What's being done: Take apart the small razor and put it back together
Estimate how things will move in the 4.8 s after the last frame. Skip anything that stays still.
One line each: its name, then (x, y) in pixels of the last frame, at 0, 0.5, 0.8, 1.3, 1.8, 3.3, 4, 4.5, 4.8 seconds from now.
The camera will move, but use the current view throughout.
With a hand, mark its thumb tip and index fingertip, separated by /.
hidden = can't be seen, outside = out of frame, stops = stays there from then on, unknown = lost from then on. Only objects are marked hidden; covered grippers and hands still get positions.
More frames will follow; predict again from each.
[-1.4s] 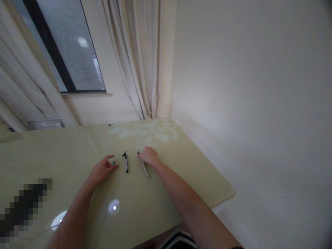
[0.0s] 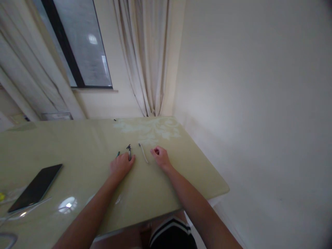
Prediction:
black and silver razor handle: (130, 154) (155, 147) (159, 146) (155, 155) (154, 155) (165, 146) (155, 152) stops
razor blade cartridge: (118, 154) (118, 154) (118, 154) (118, 154) (118, 154) (118, 153) (146, 152) stops
razor blade cartridge: (128, 147) (156, 138) (154, 139) (148, 152) (146, 150) hidden (169, 147) stops
left hand: (134, 155)/(129, 162) (154, 153)/(153, 155) (148, 153)/(147, 154) (148, 154)/(149, 147) (146, 153)/(147, 146) (120, 157)/(118, 151) (150, 156)/(150, 150) (146, 150)/(150, 155) (146, 151)/(149, 155)
right hand: (151, 150)/(154, 154) (153, 144)/(151, 148) (154, 145)/(153, 148) (153, 150)/(149, 159) (151, 151)/(154, 159) (165, 138)/(160, 146) (148, 154)/(146, 156) (147, 155)/(149, 154) (148, 154)/(149, 153)

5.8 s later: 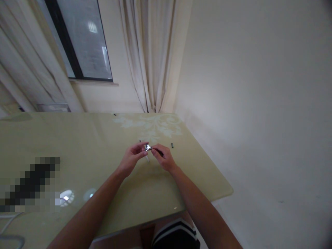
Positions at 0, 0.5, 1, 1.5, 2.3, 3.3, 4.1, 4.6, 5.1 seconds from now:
black and silver razor handle: (155, 150) (155, 150) (155, 150) (155, 151) (155, 149) (180, 145) hidden hidden (179, 148)
pale toothbrush with dark bristles: (145, 153) (145, 153) (145, 153) (145, 153) (145, 153) (145, 151) (185, 138) (185, 140) (158, 148)
razor blade cartridge: (146, 147) (146, 148) (146, 147) (146, 149) (146, 147) (176, 140) hidden hidden (176, 140)
razor blade cartridge: (172, 145) (172, 145) (172, 145) (172, 145) (172, 145) (172, 145) (168, 147) (166, 147) (149, 152)
left hand: (148, 153)/(148, 143) (148, 152)/(147, 143) (148, 153)/(148, 143) (149, 155)/(148, 145) (148, 153)/(148, 144) (148, 159)/(142, 160) (170, 152)/(168, 153) (168, 152)/(166, 148) (152, 155)/(149, 149)
right hand: (152, 150)/(149, 152) (152, 151)/(149, 151) (152, 150)/(149, 150) (152, 152)/(148, 151) (151, 150)/(148, 151) (179, 143)/(179, 145) (175, 133)/(171, 140) (174, 134)/(172, 141) (150, 151)/(151, 157)

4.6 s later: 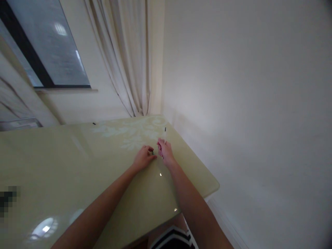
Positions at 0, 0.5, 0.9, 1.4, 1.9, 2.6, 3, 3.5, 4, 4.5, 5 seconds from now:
pale toothbrush with dark bristles: (165, 142) (142, 154) (145, 151) (143, 153) (138, 158) (137, 160) (139, 156) (139, 158) stops
razor blade cartridge: (153, 151) (132, 161) (136, 161) (135, 165) (124, 158) stops
left hand: (155, 156)/(153, 151) (136, 163)/(132, 157) (138, 166)/(134, 161) (138, 168)/(136, 159) (127, 161)/(125, 154) stops
right hand: (158, 137)/(158, 144) (134, 159)/(136, 165) (137, 158)/(140, 160) (130, 162)/(135, 164) (136, 157)/(133, 162) (135, 159)/(134, 164) stops

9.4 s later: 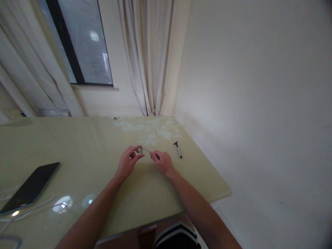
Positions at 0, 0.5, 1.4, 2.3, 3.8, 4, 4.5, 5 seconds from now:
right hand: (150, 153)/(153, 161) (151, 154)/(154, 161) (151, 154)/(156, 161) (152, 154)/(157, 160) (152, 155)/(157, 161) (153, 154)/(159, 161) (152, 155)/(158, 161) (155, 152)/(161, 159)

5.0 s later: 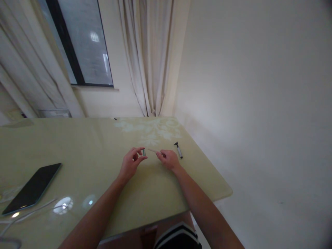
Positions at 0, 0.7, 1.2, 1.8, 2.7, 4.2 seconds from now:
pale toothbrush with dark bristles: (158, 153) (155, 153) (158, 152) (156, 154) (155, 157) (188, 151)
razor blade cartridge: (144, 152) (144, 151) (144, 151) (144, 153) (142, 151) (167, 151)
left hand: (146, 155)/(145, 150) (146, 155)/(144, 149) (146, 155)/(145, 148) (146, 156)/(145, 149) (145, 154)/(143, 148) (169, 153)/(168, 150)
right hand: (156, 153)/(162, 160) (153, 153)/(158, 162) (155, 151)/(158, 160) (153, 153)/(158, 161) (154, 156)/(158, 163) (189, 149)/(188, 151)

